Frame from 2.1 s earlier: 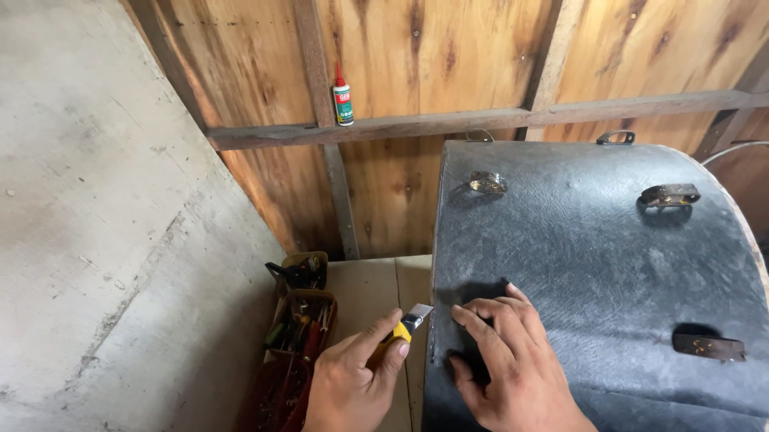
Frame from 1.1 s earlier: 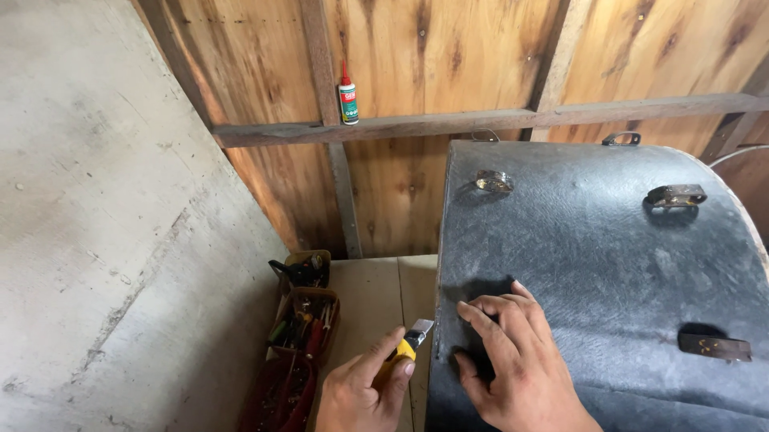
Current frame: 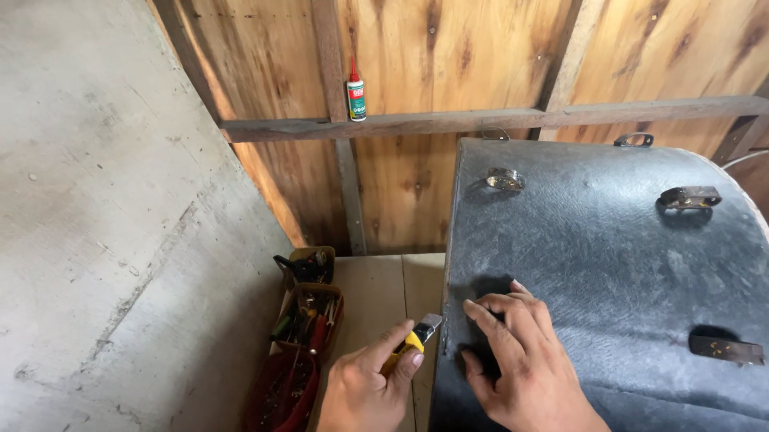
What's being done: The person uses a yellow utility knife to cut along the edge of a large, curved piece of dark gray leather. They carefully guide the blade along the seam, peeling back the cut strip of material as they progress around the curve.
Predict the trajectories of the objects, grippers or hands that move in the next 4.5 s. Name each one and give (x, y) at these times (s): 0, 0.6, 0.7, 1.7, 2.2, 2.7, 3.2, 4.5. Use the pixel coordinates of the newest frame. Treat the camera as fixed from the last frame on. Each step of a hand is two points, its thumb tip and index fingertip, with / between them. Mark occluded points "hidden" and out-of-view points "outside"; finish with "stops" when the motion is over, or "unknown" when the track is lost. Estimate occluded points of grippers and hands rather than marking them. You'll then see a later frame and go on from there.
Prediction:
yellow utility knife: (412, 343) (416, 345) (414, 344) (416, 324) (415, 334) (416, 352) (416, 346) (415, 343)
drum shell wrapped in dark gray leather: (606, 286) (604, 284) (602, 284) (600, 281) (600, 280) (600, 282) (599, 282) (591, 279)
left hand: (418, 354)/(410, 322) (419, 354)/(413, 328) (420, 357)/(408, 325) (419, 337)/(409, 305) (424, 348)/(409, 312) (423, 365)/(413, 331) (423, 360)/(413, 326) (423, 354)/(412, 325)

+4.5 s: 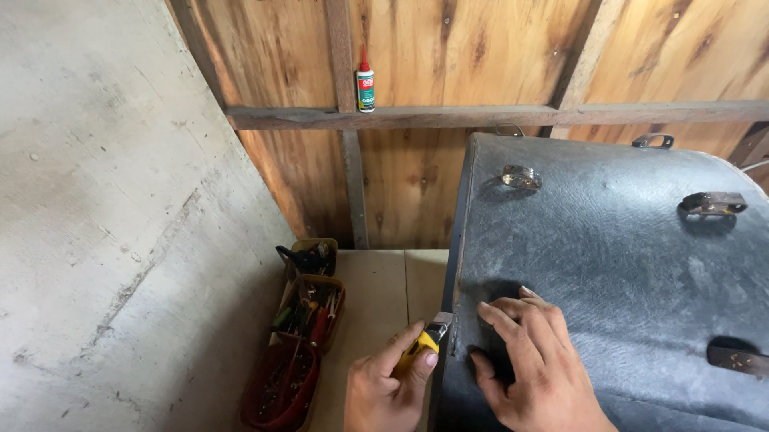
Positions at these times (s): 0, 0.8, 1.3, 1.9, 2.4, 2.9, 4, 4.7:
yellow utility knife: (424, 343) (442, 355) (509, 340) (526, 345) (528, 353) (531, 358) (485, 338) (494, 334)
drum shell wrapped in dark gray leather: (613, 286) (587, 284) (566, 277) (577, 279) (602, 280) (613, 283) (628, 288) (626, 288)
left hand: (432, 355)/(421, 324) (450, 363)/(449, 337) (511, 351)/(518, 294) (531, 359)/(532, 299) (532, 367)/(529, 307) (534, 373)/(525, 311) (491, 367)/(527, 327) (491, 353)/(532, 329)
right hand: (474, 351)/(483, 311) (548, 314)/(562, 287) (574, 320)/(580, 290) (572, 318)/(580, 292) (578, 318)/(577, 299) (580, 319)/(577, 300) (616, 326)/(587, 301) (614, 332)/(587, 303)

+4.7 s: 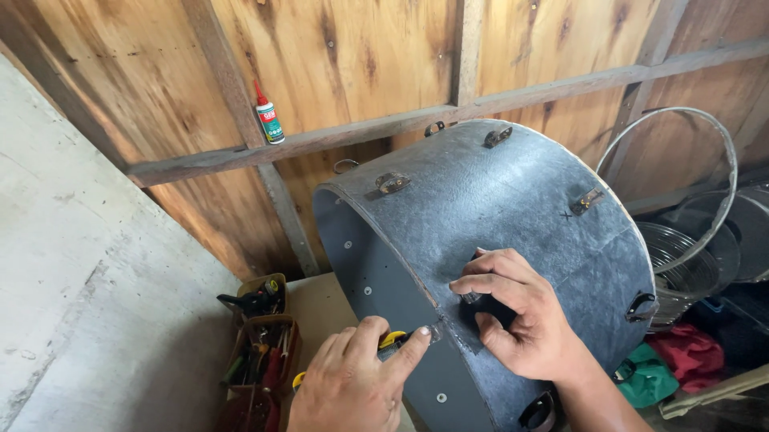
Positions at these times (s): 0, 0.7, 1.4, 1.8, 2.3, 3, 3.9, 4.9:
yellow utility knife: (389, 342) (397, 337) (395, 329) (394, 329) (386, 315) (308, 271) (406, 340) (418, 351)
drum shell wrapped in dark gray leather: (487, 271) (491, 272) (490, 273) (489, 276) (489, 277) (492, 278) (493, 279) (506, 276)
left hand: (390, 361)/(423, 328) (404, 349)/(427, 322) (395, 352)/(426, 323) (392, 358)/(423, 324) (387, 339)/(421, 316) (319, 288)/(347, 263) (416, 348)/(415, 302) (434, 364)/(417, 307)
right hand: (485, 315)/(456, 293) (480, 312)/(459, 293) (478, 309)/(466, 294) (478, 314)/(474, 304) (466, 314)/(480, 306) (450, 332)/(470, 311) (466, 319)/(464, 312) (466, 310)/(462, 308)

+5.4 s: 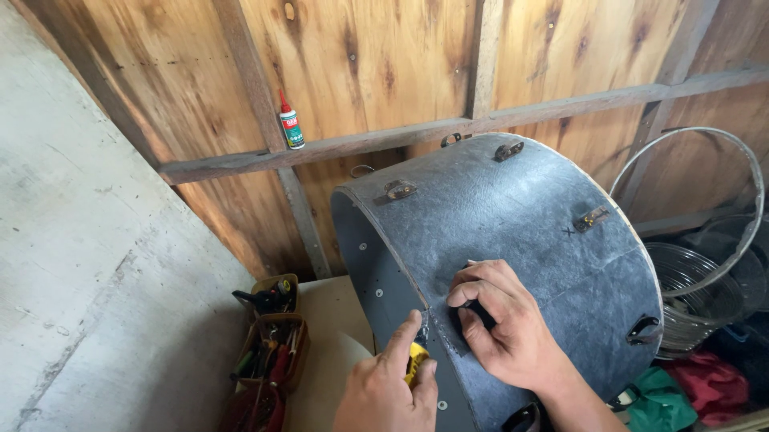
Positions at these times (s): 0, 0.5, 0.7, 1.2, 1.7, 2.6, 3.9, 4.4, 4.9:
yellow utility knife: (416, 354) (402, 353) (409, 355) (410, 358) (410, 353) (405, 344) (404, 338) (405, 348) (408, 343)
left hand: (432, 366)/(415, 309) (418, 363)/(404, 307) (424, 366)/(414, 310) (425, 371)/(419, 316) (424, 361)/(419, 316) (417, 351)/(419, 316) (412, 349)/(418, 311) (417, 355)/(414, 314) (419, 347)/(424, 314)
right hand: (463, 305)/(454, 309) (458, 316)/(454, 309) (435, 330)/(455, 306) (456, 325)/(456, 310) (463, 323)/(455, 309) (459, 317)/(462, 310) (463, 321)/(476, 317) (469, 321)/(475, 311) (466, 319)/(482, 314)

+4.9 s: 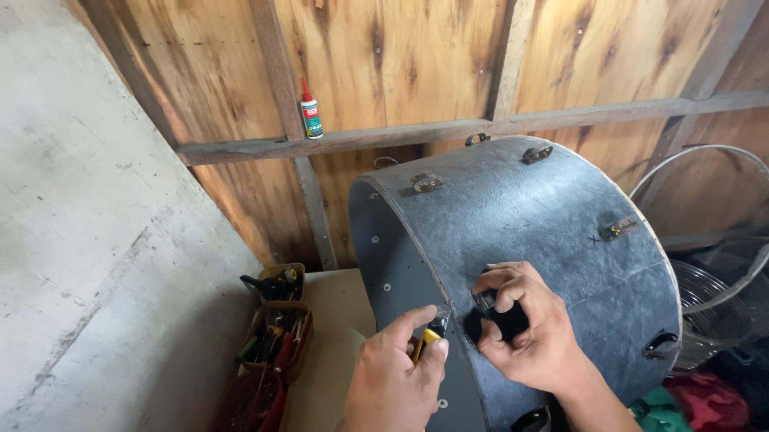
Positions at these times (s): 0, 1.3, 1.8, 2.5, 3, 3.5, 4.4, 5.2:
yellow utility knife: (427, 338) (413, 336) (420, 333) (413, 332) (421, 335) (401, 309) (388, 301) (375, 306)
drum shell wrapped in dark gray leather: (517, 284) (512, 286) (514, 286) (511, 286) (513, 286) (515, 287) (524, 294) (532, 297)
left hand: (439, 342)/(443, 310) (430, 342)/(435, 309) (434, 335)/(437, 307) (426, 344)/(440, 312) (437, 339)/(438, 309) (392, 321)/(438, 304) (393, 308)/(376, 315) (392, 299)/(385, 296)
right hand: (488, 318)/(507, 314) (492, 322)/(501, 310) (490, 319)/(504, 317) (489, 319)/(500, 318) (490, 319)/(506, 319) (484, 322)/(499, 317) (442, 316)/(429, 306) (440, 321)/(431, 306)

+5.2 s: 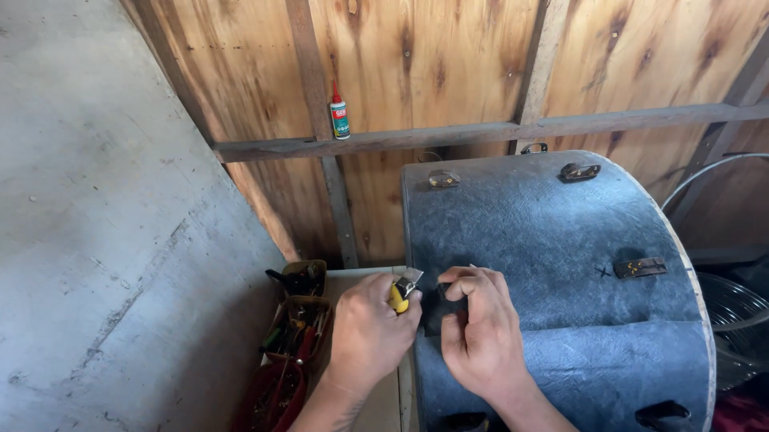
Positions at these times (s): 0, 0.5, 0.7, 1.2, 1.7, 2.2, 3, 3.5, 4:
yellow utility knife: (399, 299) (413, 287) (386, 295) (383, 299) (387, 298) (395, 300) (400, 309) (388, 303) (404, 285)
drum shell wrapped in dark gray leather: (556, 295) (561, 298) (562, 296) (555, 295) (553, 295) (551, 293) (547, 294) (543, 290) (539, 292)
left hand: (416, 293)/(409, 289) (424, 291)/(403, 291) (400, 295)/(407, 289) (385, 304)/(381, 288) (382, 307)/(380, 295) (383, 313)/(380, 289) (390, 324)/(386, 307) (398, 293)/(398, 287) (408, 290)/(395, 288)
right hand: (463, 316)/(454, 300) (465, 316)/(457, 303) (465, 319)/(459, 302) (464, 317)/(458, 302) (462, 316)/(457, 304) (461, 315)/(455, 302) (462, 314)/(455, 305) (465, 312)/(458, 304) (443, 307)/(439, 299)

